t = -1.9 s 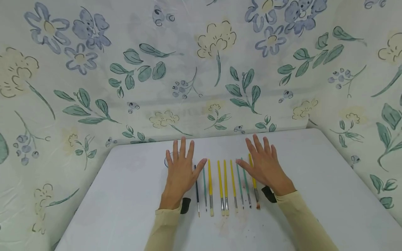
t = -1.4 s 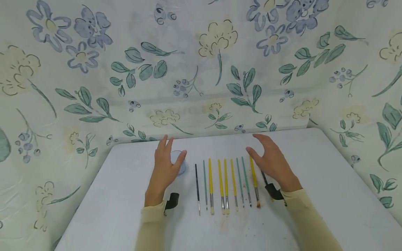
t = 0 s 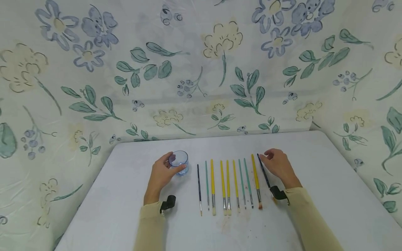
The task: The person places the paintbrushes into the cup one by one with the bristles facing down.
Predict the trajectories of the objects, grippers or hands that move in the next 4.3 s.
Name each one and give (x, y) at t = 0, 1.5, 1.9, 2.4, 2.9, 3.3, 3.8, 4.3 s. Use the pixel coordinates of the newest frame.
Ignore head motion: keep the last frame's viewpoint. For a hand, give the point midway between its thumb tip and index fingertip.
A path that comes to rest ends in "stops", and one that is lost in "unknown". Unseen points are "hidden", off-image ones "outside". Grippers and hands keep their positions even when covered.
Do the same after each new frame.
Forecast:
dark navy paintbrush: (266, 177) (268, 178) (268, 177) (267, 173) (264, 166) (256, 163) (243, 151) (227, 143)
right hand: (251, 155) (254, 171) (255, 169) (256, 163) (254, 157) (247, 152) (236, 143) (221, 137)

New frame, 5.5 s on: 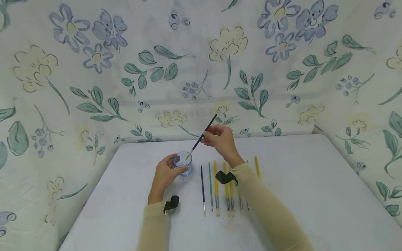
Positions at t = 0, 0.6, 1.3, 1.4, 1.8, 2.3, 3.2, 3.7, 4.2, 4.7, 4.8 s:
dark navy paintbrush: (201, 137) (194, 145) (192, 149) stops
right hand: (194, 132) (187, 139) (184, 143) (184, 143) (184, 144) (187, 142) (230, 139) (241, 148) (248, 154) (249, 162) (248, 163)

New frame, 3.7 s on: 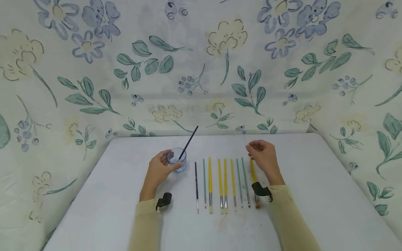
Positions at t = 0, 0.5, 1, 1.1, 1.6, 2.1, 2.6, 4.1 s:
thick yellow paintbrush with brown bristles: (254, 180) (254, 180) (254, 180) (254, 180) (255, 181) (258, 182) (258, 179) (240, 164)
right hand: (237, 145) (243, 152) (244, 160) (243, 161) (242, 167) (242, 169) (244, 165) (233, 152)

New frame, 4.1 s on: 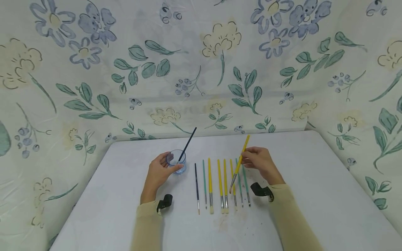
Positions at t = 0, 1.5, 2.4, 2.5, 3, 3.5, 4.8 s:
thick yellow paintbrush with brown bristles: (239, 164) (208, 141) (195, 140) (194, 140) (190, 146) (186, 147) (186, 147)
right hand: (232, 152) (203, 134) (190, 133) (188, 134) (183, 138) (187, 138) (226, 147)

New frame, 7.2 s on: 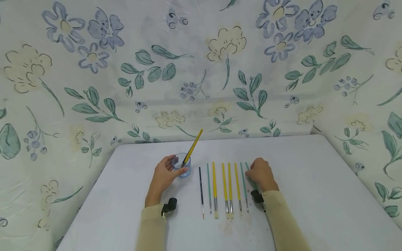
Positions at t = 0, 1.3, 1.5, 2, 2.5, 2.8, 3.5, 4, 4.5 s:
thin teal paintbrush: (252, 184) (252, 185) (251, 184) (248, 180) (242, 174) (235, 166) (218, 150) (207, 144) (198, 145)
right hand: (239, 171) (241, 170) (240, 169) (239, 163) (235, 156) (230, 150) (215, 137) (206, 133) (198, 134)

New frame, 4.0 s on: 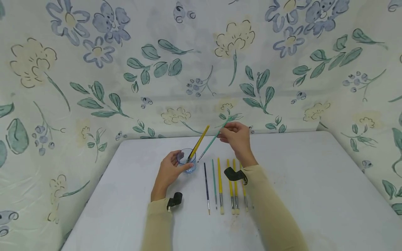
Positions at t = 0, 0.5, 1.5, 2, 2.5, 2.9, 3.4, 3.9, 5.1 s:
thin teal paintbrush: (214, 139) (204, 140) (200, 144) (198, 146) stops
right hand: (212, 128) (204, 130) (195, 135) (194, 136) (200, 134) (217, 136) (232, 146) (236, 156) (238, 171)

